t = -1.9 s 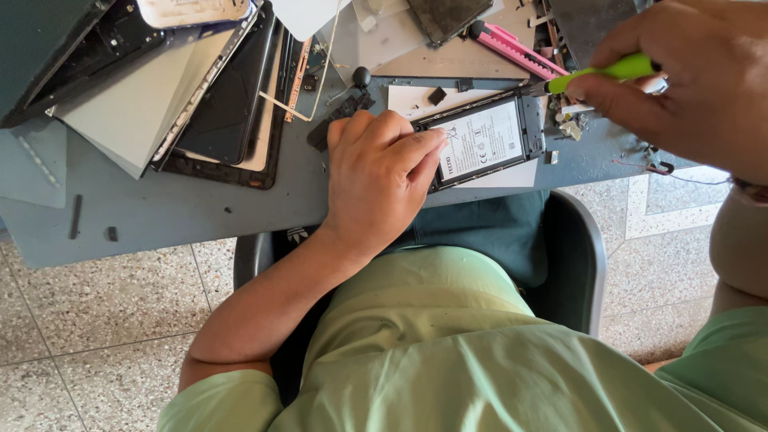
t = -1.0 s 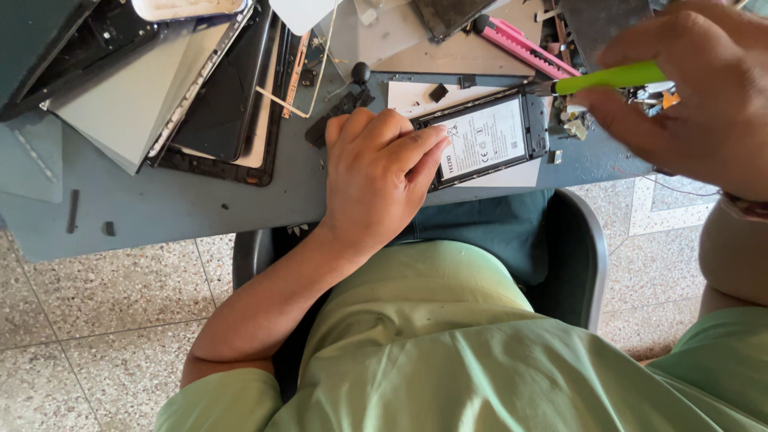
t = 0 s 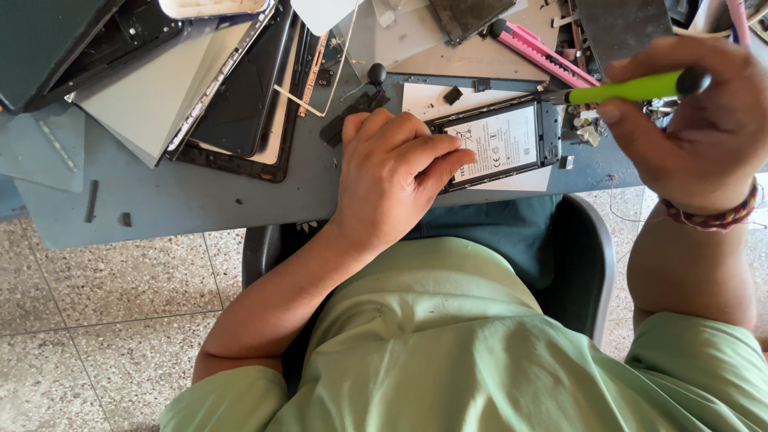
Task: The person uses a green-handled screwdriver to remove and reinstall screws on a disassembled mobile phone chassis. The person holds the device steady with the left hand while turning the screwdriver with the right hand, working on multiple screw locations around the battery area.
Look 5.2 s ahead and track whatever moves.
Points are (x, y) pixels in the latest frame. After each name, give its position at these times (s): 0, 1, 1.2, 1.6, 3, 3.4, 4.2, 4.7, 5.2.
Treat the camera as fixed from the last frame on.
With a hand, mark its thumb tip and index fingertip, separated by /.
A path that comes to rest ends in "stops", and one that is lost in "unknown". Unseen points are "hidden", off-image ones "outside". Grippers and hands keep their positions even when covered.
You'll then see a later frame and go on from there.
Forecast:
green-handled screwdriver: (622, 90) (582, 141) (581, 142) (576, 149) (624, 88) (616, 96) (613, 76) (612, 79) (604, 82)
right hand: (610, 107)/(660, 58) (578, 153)/(624, 117) (574, 158)/(620, 120) (570, 159)/(617, 121) (621, 99)/(662, 63) (609, 108)/(646, 71) (613, 88)/(631, 63) (594, 90)/(619, 43) (596, 88)/(611, 50)

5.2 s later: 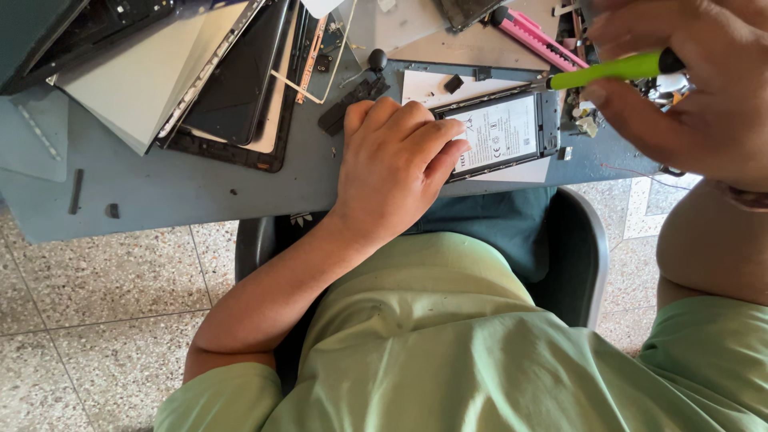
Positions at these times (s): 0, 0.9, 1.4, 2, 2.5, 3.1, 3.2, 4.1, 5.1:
green-handled screwdriver: (602, 72) (597, 81) (605, 73) (603, 71) (601, 79) (605, 77) (604, 83) (523, 97) (580, 103)
left hand: (465, 144)/(462, 128) (463, 144)/(457, 128) (463, 145)/(457, 129) (462, 141)/(458, 129) (483, 192)/(477, 176) (486, 188)/(472, 175) (486, 189)/(472, 176) (485, 185)/(469, 176) (462, 142)/(459, 127)
right hand: (594, 79)/(610, 40) (583, 88)/(612, 54) (582, 84)/(613, 50) (592, 84)/(620, 46) (588, 91)/(607, 56) (587, 99)/(610, 58) (595, 101)/(620, 55) (508, 103)/(555, 80) (605, 90)/(620, 72)

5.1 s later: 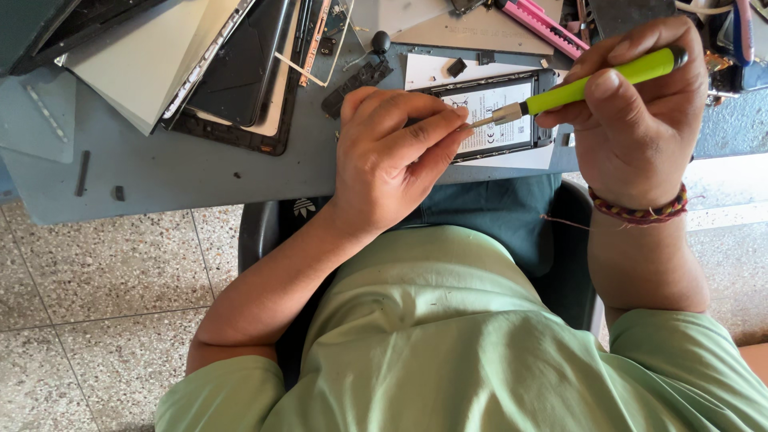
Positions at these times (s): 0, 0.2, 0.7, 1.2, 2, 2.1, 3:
green-handled screwdriver: (584, 89) (587, 89) (592, 99) (595, 98) (596, 104) (596, 104) (597, 72)
left hand: (465, 129)/(462, 112) (466, 131)/(462, 108) (465, 131)/(459, 116) (464, 130)/(460, 119) (466, 134)/(458, 123) (467, 133)/(459, 122) (475, 145)/(473, 136)
right hand: (609, 75)/(625, 57) (609, 79)/(631, 60) (604, 100)/(636, 81) (607, 102)/(641, 80) (607, 107)/(642, 86) (608, 107)/(644, 85) (581, 87)/(645, 52)

